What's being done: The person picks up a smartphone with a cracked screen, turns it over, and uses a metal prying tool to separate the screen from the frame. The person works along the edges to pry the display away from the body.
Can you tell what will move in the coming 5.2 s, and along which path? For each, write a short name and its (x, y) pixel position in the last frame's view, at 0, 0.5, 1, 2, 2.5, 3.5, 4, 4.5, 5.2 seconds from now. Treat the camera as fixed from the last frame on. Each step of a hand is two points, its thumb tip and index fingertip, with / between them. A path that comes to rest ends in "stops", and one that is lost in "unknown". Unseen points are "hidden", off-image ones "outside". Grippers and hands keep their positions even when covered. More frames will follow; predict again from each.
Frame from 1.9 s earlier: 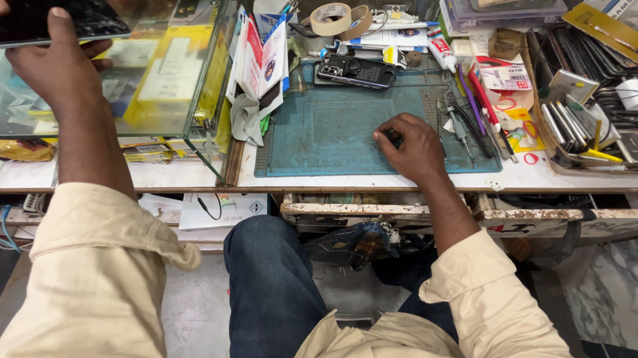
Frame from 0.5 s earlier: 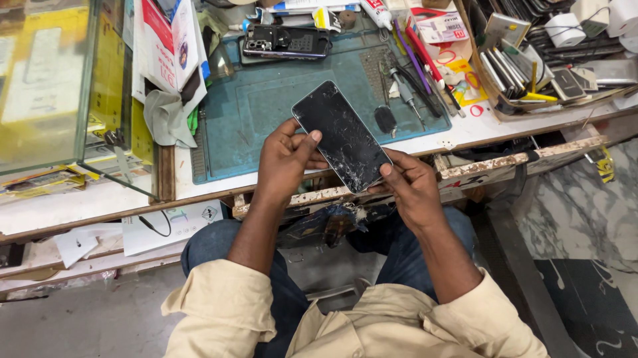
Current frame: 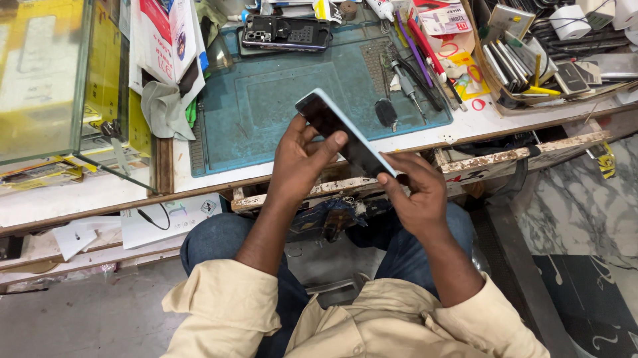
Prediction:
light blue smartphone with cracked screen: (347, 136) (342, 143) (382, 143) (453, 209) (456, 214) (452, 213) (439, 216) (448, 212) (447, 214)
left hand: (341, 135)/(325, 109) (342, 147)/(311, 97) (388, 138)/(364, 100) (432, 202)/(439, 168) (433, 208)/(443, 175) (435, 203)/(435, 177) (435, 176)/(425, 181) (433, 206)/(443, 157) (420, 201)/(442, 154)
right hand: (381, 176)/(382, 156) (368, 191)/(374, 168) (397, 201)/(409, 170) (485, 215)/(440, 200) (485, 217)/(443, 202) (490, 216)/(441, 201) (479, 217)/(426, 208) (494, 217)/(435, 205) (454, 222)/(436, 204)

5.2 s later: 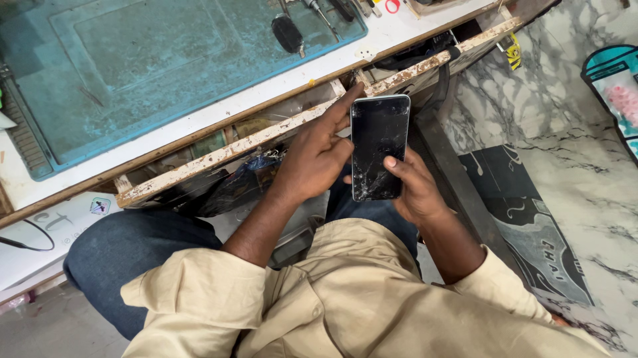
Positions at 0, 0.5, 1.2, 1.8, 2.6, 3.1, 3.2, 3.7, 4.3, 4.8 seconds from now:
left hand: (347, 140)/(360, 76) (353, 134)/(362, 86) (361, 149)/(357, 94) (363, 141)/(370, 120) (363, 142)/(372, 129) (362, 147)/(372, 132) (361, 147)/(370, 131) (362, 145)/(371, 130) (361, 145)/(371, 132) (358, 141)/(368, 132)
right hand: (387, 156)/(365, 139) (405, 145)/(370, 134) (408, 146)/(376, 134) (414, 144)/(391, 123) (424, 128)/(418, 112) (405, 144)/(412, 119) (406, 147)/(410, 115) (408, 137)/(412, 110) (414, 135)/(412, 117) (420, 138)/(410, 119)

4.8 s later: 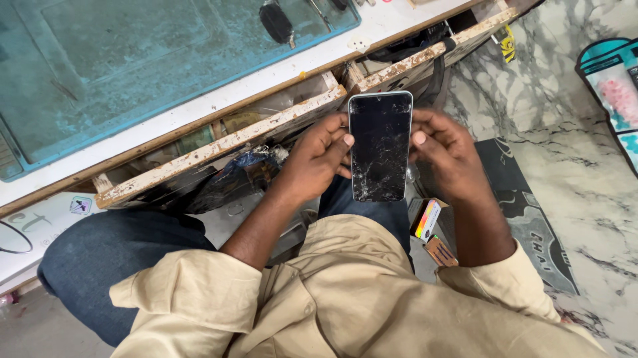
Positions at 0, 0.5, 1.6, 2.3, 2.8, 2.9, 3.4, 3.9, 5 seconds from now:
light blue smartphone with cracked screen: (380, 146) (372, 148) (369, 146) (353, 152) (355, 148) (355, 146) (287, 123) (289, 126) (354, 189)
left hand: (351, 137)/(362, 128) (369, 144)/(356, 107) (349, 120)/(358, 127) (369, 152)/(351, 110) (366, 160)/(349, 97) (362, 154)/(351, 93) (269, 123)/(296, 44) (281, 147)/(298, 45) (351, 219)/(346, 176)
right hand: (416, 134)/(406, 114) (388, 166)/(389, 125) (401, 144)/(384, 120) (367, 171)/(364, 131) (373, 175)/(371, 140) (380, 165)/(376, 134) (366, 123)/(361, 96) (359, 152)/(355, 107) (390, 168)/(377, 138)

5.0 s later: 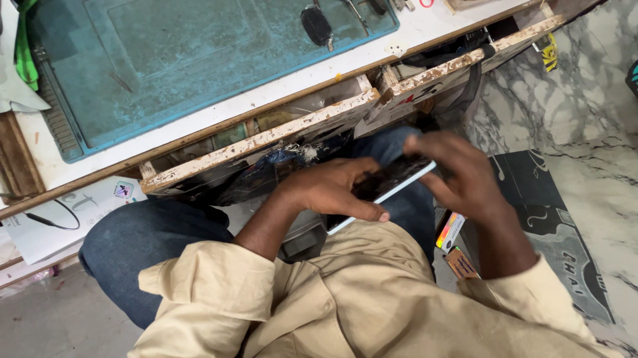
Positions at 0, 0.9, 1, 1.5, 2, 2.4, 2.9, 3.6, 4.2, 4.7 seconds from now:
light blue smartphone with cracked screen: (384, 191) (386, 212) (404, 213) (362, 139) (356, 138) (344, 133) (336, 133) (340, 133) (335, 133) (333, 134)
SIM ejector pin on thin chain: hidden (420, 150) (425, 152) (468, 195) (610, 166) (498, 144) (401, 173) (373, 181) (370, 180) (364, 178)
left hand: (379, 219)/(376, 178) (371, 246)/(393, 189) (386, 251)/(409, 192) (374, 173)/(370, 124) (368, 165)/(361, 122) (367, 152)/(353, 117) (356, 139)/(343, 123) (376, 145)/(346, 130) (372, 143)/(335, 130) (369, 144)/(328, 132)
right hand: (422, 172)/(411, 141) (427, 136)/(406, 150) (437, 131)/(409, 146) (478, 206)/(466, 199) outside (506, 148)/(508, 120) (405, 176)/(408, 163) (386, 186)/(387, 179) (383, 186)/(385, 180) (375, 187)/(372, 180)

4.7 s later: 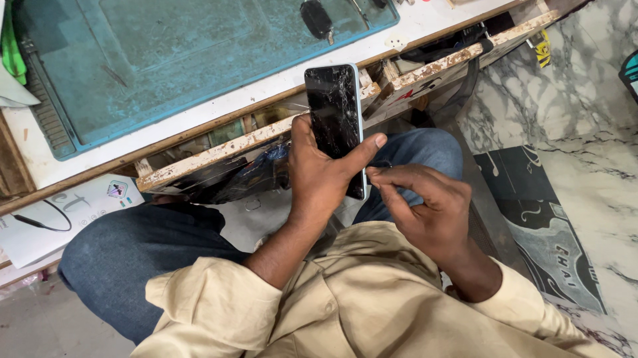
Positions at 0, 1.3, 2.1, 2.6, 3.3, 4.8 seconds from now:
light blue smartphone with cracked screen: (338, 127) (321, 92) (329, 63) (329, 67) (307, 65) (156, 29)
SIM tray with red SIM card: hidden hidden (340, 142) (336, 146) (357, 122) outside
left hand: (375, 138)/(332, 125) (366, 121)/(296, 94) (362, 100)/(297, 66) (360, 103)/(298, 70) (343, 99)/(274, 66) (201, 25)/(147, 28)
right hand: (381, 181)/(379, 174) (349, 164)/(348, 158) (350, 141)/(349, 142) (343, 144)/(343, 141) (368, 118)/(365, 111) (227, 9)/outside

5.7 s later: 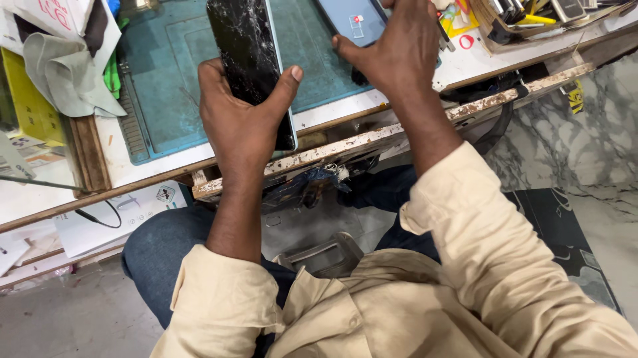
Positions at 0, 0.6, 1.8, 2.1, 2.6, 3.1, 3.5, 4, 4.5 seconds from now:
light blue smartphone with cracked screen: (252, 62) (243, 69) (168, 99) (264, 143) (234, 112) (236, 110) (227, 115) (251, 111) (279, 95)
blue phone case with dark rim: (354, 15) outside stops
black oval prying tool: (359, 77) (359, 77) (286, 186) (334, 127) (309, 179) (332, 155) (323, 149) (351, 145) hidden
left hand: (294, 68)/(245, 66) (283, 72)/(237, 70) (100, 94)/(205, 38) (238, 111)/(298, 118) (229, 104)/(218, 72) (213, 95)/(150, 42) (200, 95)/(168, 78) (223, 89)/(192, 87) (261, 70)/(227, 68)
right hand: (343, 41)/(387, 4) (371, 59)/(385, 55) (252, 182)/(244, 159) (293, 142)/(304, 85) (273, 174)/(272, 135) (294, 146)/(292, 116) (286, 145)/(283, 116) (317, 141)/(320, 113) (431, 35)/outside

